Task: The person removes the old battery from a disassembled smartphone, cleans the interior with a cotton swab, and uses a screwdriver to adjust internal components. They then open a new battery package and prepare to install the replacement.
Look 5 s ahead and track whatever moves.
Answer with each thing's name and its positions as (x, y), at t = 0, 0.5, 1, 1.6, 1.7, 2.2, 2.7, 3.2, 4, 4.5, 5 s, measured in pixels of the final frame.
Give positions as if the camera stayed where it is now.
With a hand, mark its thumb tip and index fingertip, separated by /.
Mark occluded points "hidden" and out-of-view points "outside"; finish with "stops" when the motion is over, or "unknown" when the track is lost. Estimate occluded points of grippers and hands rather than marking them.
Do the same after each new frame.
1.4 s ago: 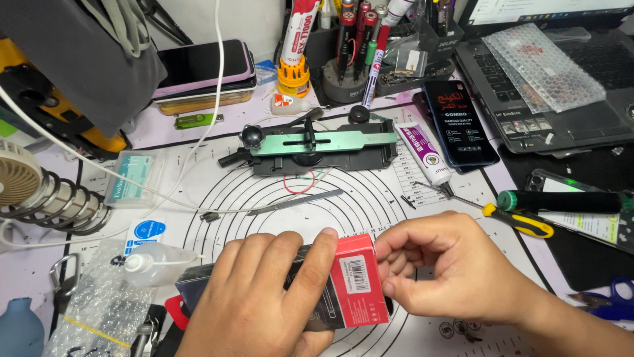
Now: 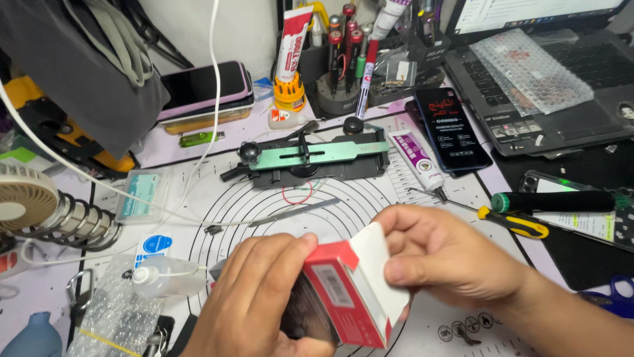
red and black battery box: (312, 293) (320, 282) (368, 218) (356, 226) (355, 229) (348, 242) (320, 308) (293, 321) (266, 255) (81, 345) (114, 346)
clear plastic squeeze bottle: (166, 277) (166, 277) (166, 277) (170, 175) (172, 169) (178, 146) (167, 140) stops
left hand: (327, 323)/(305, 237) (324, 317)/(333, 240) (310, 274)/(276, 210) (168, 172)/(138, 142) (154, 140)/(144, 119) (159, 130)/(130, 90) outside/(323, 270) outside/(323, 273) (265, 294)/(277, 206) outside/(58, 282) outside/(74, 312)
right hand: (390, 268)/(369, 245) (366, 315)/(344, 264) (420, 237)/(413, 192) (410, 243)/(401, 212) (407, 247)/(397, 216) (407, 267)/(394, 227) (386, 309)/(368, 269) (378, 274)/(360, 259) (364, 271)/(350, 187) (381, 265)/(359, 197) (372, 269)/(352, 190)

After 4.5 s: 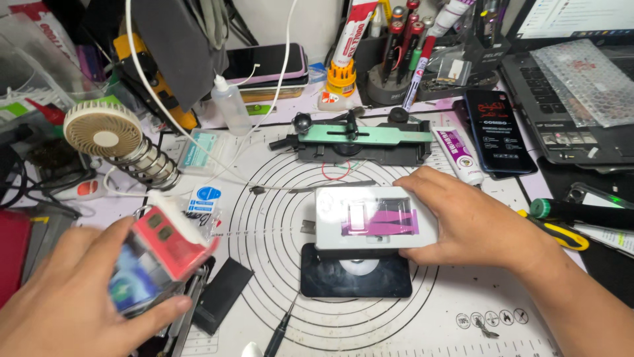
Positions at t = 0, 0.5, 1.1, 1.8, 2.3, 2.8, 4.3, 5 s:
red and black battery box: (139, 270) (160, 279) (142, 292) stops
white battery tray: (376, 220) (376, 215) (372, 223) (384, 226) (372, 225) (358, 220) (318, 187) (315, 183)
clear plastic tray lid: (376, 216) (376, 213) (397, 157) (462, 202) (442, 198) hidden hidden hidden
purple adhesive strip sheet: (381, 222) (380, 216) (374, 223) (381, 224) (355, 184) hidden hidden (253, 221)
black replacement phone battery: hidden hidden (374, 215) (374, 215) (374, 215) (357, 220) (379, 184) (360, 213)
left hand: (180, 299)/(126, 215) (192, 307)/(133, 245) (324, 224)/(322, 202) (356, 232)/(350, 221) (352, 200)/(350, 187) (319, 244)/(319, 189) (293, 206)/(280, 146) (356, 226)/(354, 207)
right hand: (409, 253)/(397, 185) (400, 256)/(391, 179) (427, 215)/(433, 135) (494, 247)/(511, 177) (444, 226)/(444, 176) (376, 242)/(367, 221) (406, 169)/(389, 164) (400, 219)/(386, 195)

